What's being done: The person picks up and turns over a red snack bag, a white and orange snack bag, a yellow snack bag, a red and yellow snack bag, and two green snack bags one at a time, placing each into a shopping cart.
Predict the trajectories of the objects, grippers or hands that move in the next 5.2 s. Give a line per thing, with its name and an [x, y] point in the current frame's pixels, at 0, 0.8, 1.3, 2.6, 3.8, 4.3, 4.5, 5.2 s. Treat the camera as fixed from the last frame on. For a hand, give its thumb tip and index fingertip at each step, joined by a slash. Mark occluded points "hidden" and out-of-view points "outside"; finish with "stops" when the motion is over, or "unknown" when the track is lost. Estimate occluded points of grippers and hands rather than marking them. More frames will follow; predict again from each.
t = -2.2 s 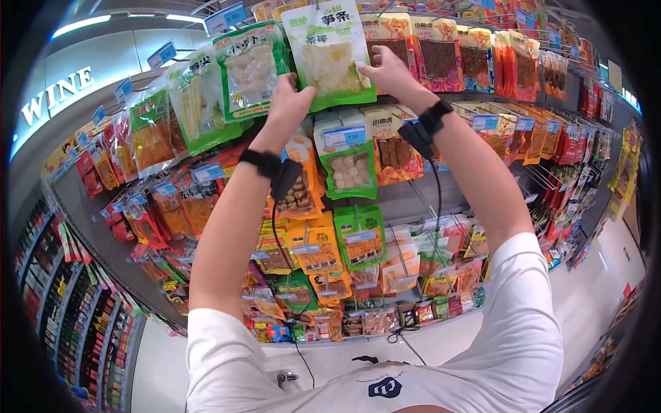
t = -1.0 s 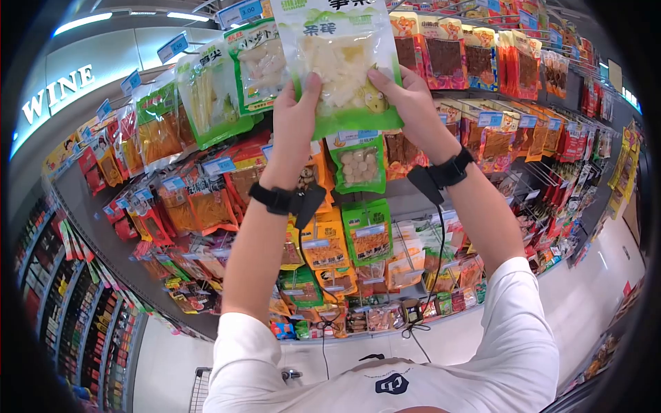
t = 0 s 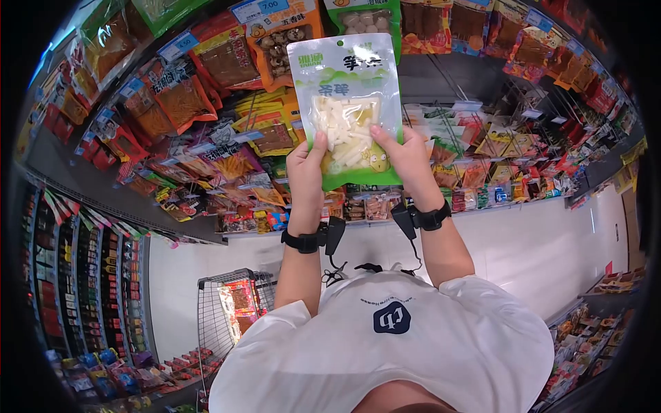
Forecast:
white and light green bamboo shoot snack bag: [347, 112] [358, 118] [389, 97] [364, 122] [373, 139] [372, 137] [366, 125] [269, 208]
left hand: [320, 132]/[333, 132] [319, 134]/[339, 130] [379, 162]/[379, 139] [329, 145]/[352, 147] [337, 142]/[361, 149] [340, 143]/[361, 149] [348, 148]/[357, 148] [265, 237]/[254, 223]
right hand: [375, 128]/[370, 132] [386, 131]/[381, 134] [375, 141]/[377, 122] [393, 138]/[390, 131] [401, 137]/[396, 135] [401, 137]/[394, 133] [403, 136]/[407, 121] [281, 201]/[277, 201]

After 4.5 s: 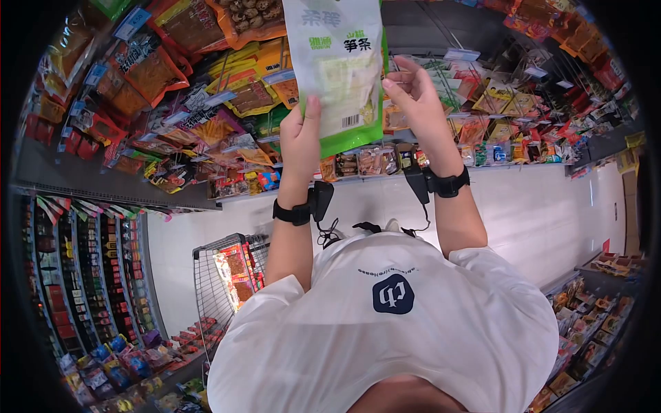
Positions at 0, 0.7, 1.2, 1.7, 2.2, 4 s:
white and light green bamboo shoot snack bag: [339, 72] [250, 165] [186, 263] [236, 299] [249, 309] hidden
left hand: [318, 98]/[331, 98] [238, 204]/[228, 190] [184, 293]/[186, 285] [233, 312]/[235, 310] [248, 319]/[253, 318] [278, 214]/[277, 213]
right hand: [384, 83]/[390, 67] [251, 164]/[250, 164] [186, 272]/[183, 263] [223, 297]/[226, 297] [238, 305]/[241, 305] [368, 175]/[370, 178]

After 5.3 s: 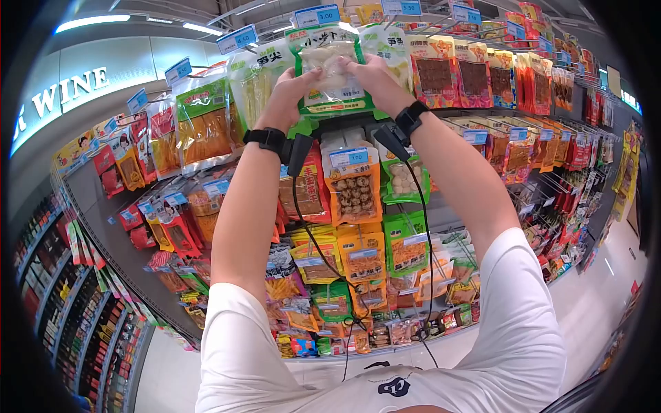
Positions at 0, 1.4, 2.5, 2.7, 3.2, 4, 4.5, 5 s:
green-bordered pickled radish snack bag: [329, 70] [384, 299] [398, 310] [399, 310] [404, 311] [418, 302] [411, 316] [409, 319]
left hand: [320, 67]/[316, 67] [372, 318]/[374, 313] [403, 340]/[403, 334] [405, 343]/[404, 335] [410, 343]/[409, 337] [428, 347]/[420, 325] [425, 345]/[419, 334] [424, 348]/[419, 339]
right hand: [341, 61]/[342, 64] [399, 314]/[399, 303] [430, 335]/[427, 321] [432, 336]/[428, 322] [436, 336]/[433, 325] [451, 329]/[437, 323] [443, 336]/[436, 332] [442, 341]/[437, 334]

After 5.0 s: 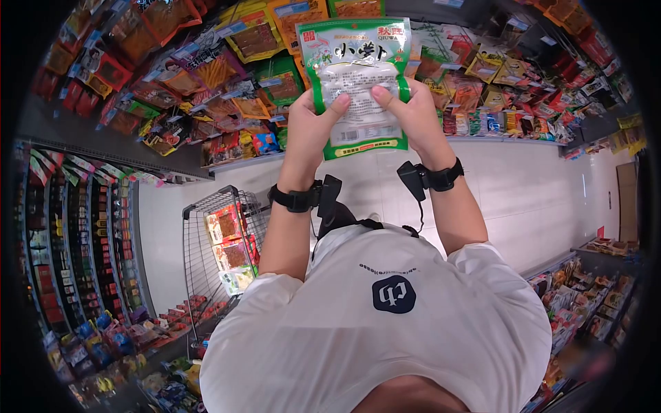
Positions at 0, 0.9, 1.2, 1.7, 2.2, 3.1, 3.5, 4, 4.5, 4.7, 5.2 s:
green-bordered pickled radish snack bag: [357, 89] [337, 92] [304, 88] [252, 88] [224, 89] [232, 84] [239, 85] [236, 93] [239, 95] [243, 96] [248, 95]
left hand: [348, 96]/[345, 86] [329, 101]/[323, 91] [300, 99]/[297, 90] [240, 99]/[244, 89] [207, 100]/[218, 93] [212, 101]/[226, 91] [219, 103]/[231, 95] [218, 111]/[228, 103] [221, 108]/[231, 104] [225, 107]/[236, 106] [229, 104]/[240, 102]
right hand: [376, 90]/[371, 84] [354, 92]/[349, 85] [323, 87]/[322, 80] [263, 85]/[265, 78] [230, 87]/[238, 81] [246, 79]/[248, 77] [254, 83]/[254, 77] [250, 91]/[250, 86] [252, 92]/[254, 86] [256, 92]/[258, 88] [261, 90]/[262, 87]

